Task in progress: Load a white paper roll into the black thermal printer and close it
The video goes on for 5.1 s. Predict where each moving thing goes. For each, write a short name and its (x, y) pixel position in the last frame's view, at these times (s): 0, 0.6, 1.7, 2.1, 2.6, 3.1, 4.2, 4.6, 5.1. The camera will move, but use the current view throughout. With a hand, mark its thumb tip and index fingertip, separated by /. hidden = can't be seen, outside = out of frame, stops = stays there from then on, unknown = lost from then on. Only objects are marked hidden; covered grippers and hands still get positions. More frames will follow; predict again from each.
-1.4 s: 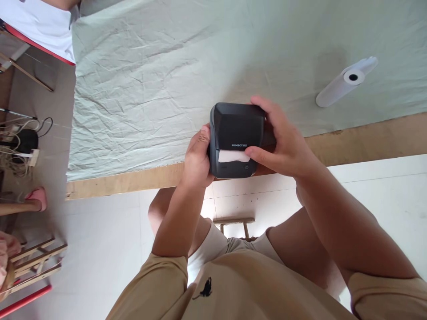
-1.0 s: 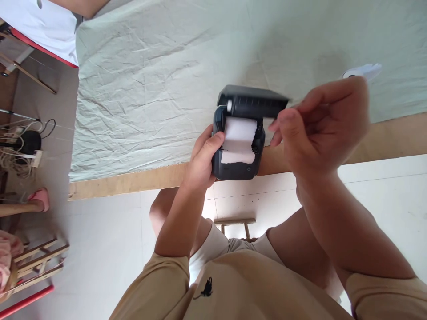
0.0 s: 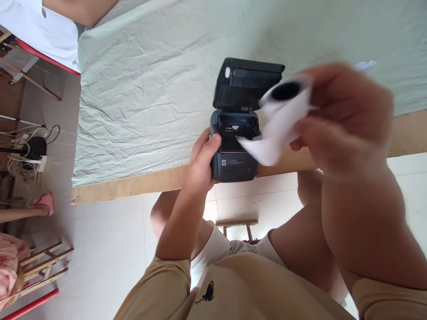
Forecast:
white paper roll with narrow core: (334, 89) (334, 89) (319, 95) (310, 102) (254, 132) (234, 144) (237, 166) (238, 166) (242, 165)
left hand: (212, 126)/(225, 139) (211, 126)/(227, 133) (211, 126)/(228, 132) (212, 129)/(228, 132) (213, 129)/(227, 134) (223, 138)/(224, 122) (233, 131)/(231, 130) (229, 131)/(230, 132) (227, 128)/(231, 133)
right hand: (277, 125)/(275, 101) (266, 118)/(275, 100) (302, 111)/(318, 74) (296, 123)/(304, 85) (257, 132)/(264, 130) (244, 149)/(246, 162) (245, 142)/(275, 154) (238, 140)/(275, 151) (242, 135)/(274, 150)

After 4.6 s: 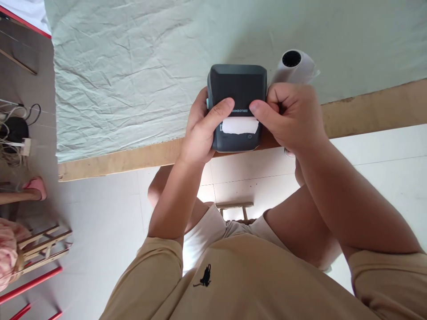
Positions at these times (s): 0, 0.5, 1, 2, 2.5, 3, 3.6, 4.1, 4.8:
black thermal printer: (238, 108) (240, 107) (242, 107) (241, 106) (237, 109) (237, 111) (237, 108) (237, 95) (237, 103)
white paper roll with narrow core: (240, 125) (241, 122) (245, 123) (245, 131) (241, 142) (241, 141) (237, 130) (240, 112) (372, 21)
left hand: (231, 80)/(230, 94) (228, 77)/(232, 95) (237, 88)/(232, 91) (232, 86)/(231, 88) (228, 114)/(223, 92) (207, 93)/(224, 93) (210, 71)/(226, 88) (220, 69)/(236, 81) (215, 80)/(230, 90)
right hand: (239, 103)/(279, 118) (243, 102)/(279, 116) (240, 95)/(279, 119) (258, 82)/(283, 123) (253, 108)/(282, 121) (253, 109)/(282, 127) (244, 122)/(277, 112) (249, 102)/(248, 103) (296, 51)/(301, 45)

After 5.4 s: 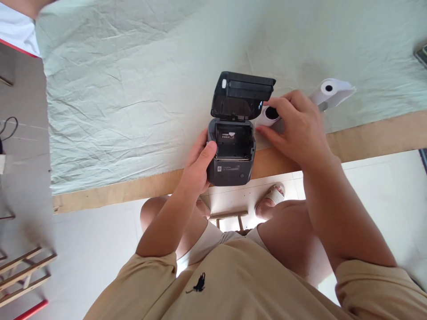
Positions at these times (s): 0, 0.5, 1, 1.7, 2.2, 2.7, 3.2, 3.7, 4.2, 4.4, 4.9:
white paper roll with wide core: (268, 116) (240, 139) (225, 148) (238, 168) (233, 164) (233, 161) (230, 165) (231, 163) (234, 162) (232, 145) (236, 151)
left hand: (212, 135)/(223, 132) (220, 139)/(223, 129) (229, 154)/(224, 130) (233, 165)/(215, 121) (228, 148)/(222, 126) (205, 131)/(220, 128) (199, 135)/(220, 134) (186, 141)/(219, 124) (201, 127)/(219, 133) (212, 137)/(222, 131) (219, 141)/(228, 129)
right hand: (256, 127)/(256, 107) (251, 138)/(245, 137) (226, 160)/(233, 165) (246, 147)/(241, 118) (237, 148)/(236, 120) (241, 143)/(234, 117) (237, 160)/(235, 119) (236, 155)/(232, 113) (237, 155)/(251, 127) (260, 119)/(281, 129) (242, 155)/(232, 142)

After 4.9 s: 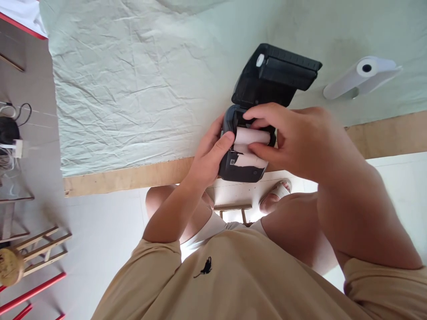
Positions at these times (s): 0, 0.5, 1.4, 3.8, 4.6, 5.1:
white paper roll with wide core: (252, 138) (312, 91) (291, 98) stops
white paper roll with narrow core: (351, 77) (351, 77) (356, 76) (246, 159) (246, 155) (250, 133)
left hand: (234, 125)/(242, 115) (229, 116)/(235, 116) (229, 119)/(233, 119) (245, 137)/(228, 112) (214, 111)/(232, 116) (226, 117)/(239, 122)
right hand: (257, 144)/(246, 128) (280, 102)/(298, 96) (335, 83)/(359, 43) (233, 250)/(267, 241) (257, 145)/(287, 131) (296, 110)/(307, 131)

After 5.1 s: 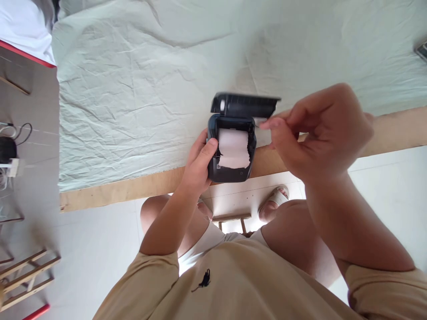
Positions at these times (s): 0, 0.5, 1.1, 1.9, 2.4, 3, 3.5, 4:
white paper roll with wide core: (265, 112) (265, 112) (265, 112) (266, 117) (275, 114) (226, 143) (237, 156) (233, 161)
white paper roll with narrow core: (234, 142) (238, 148) (315, 91) (302, 97) stops
left hand: (212, 129)/(227, 133) (221, 135)/(230, 138) (217, 129)/(227, 133) (217, 129)/(227, 133) (221, 132)/(227, 132) (227, 143)/(214, 118) (233, 156)/(212, 118) (229, 139)/(223, 128)
right hand: (267, 121)/(278, 138) (250, 151)/(240, 145) (288, 99)/(297, 93) (265, 127)/(254, 108) (259, 130)/(279, 106) (234, 151)/(238, 160) (280, 119)/(273, 95) (236, 147)/(231, 115)

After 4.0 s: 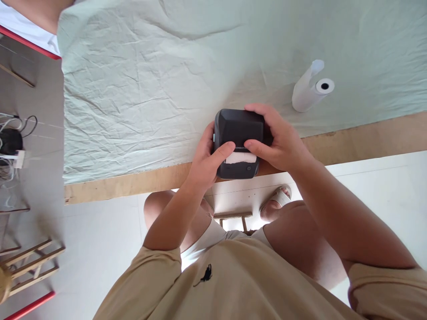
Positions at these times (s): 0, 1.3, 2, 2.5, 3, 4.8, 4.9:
white paper roll with wide core: (241, 157) (239, 158) (246, 143) (247, 142) (313, 94) (277, 103) (277, 103)
white paper roll with narrow core: (316, 92) (316, 92) (316, 92) (316, 92) hidden (338, 79) (361, 63)
left hand: (237, 135)/(230, 123) (218, 120)/(222, 138) (233, 126)/(240, 131) (235, 127)/(237, 133) (224, 120)/(232, 131) (227, 123)/(232, 132) (226, 124)/(231, 132)
right hand: (243, 144)/(239, 111) (247, 151)/(246, 116) (256, 130)/(246, 132) (256, 146)/(239, 129) (281, 104)/(285, 95) (308, 95)/(339, 47) (307, 97)/(353, 44)

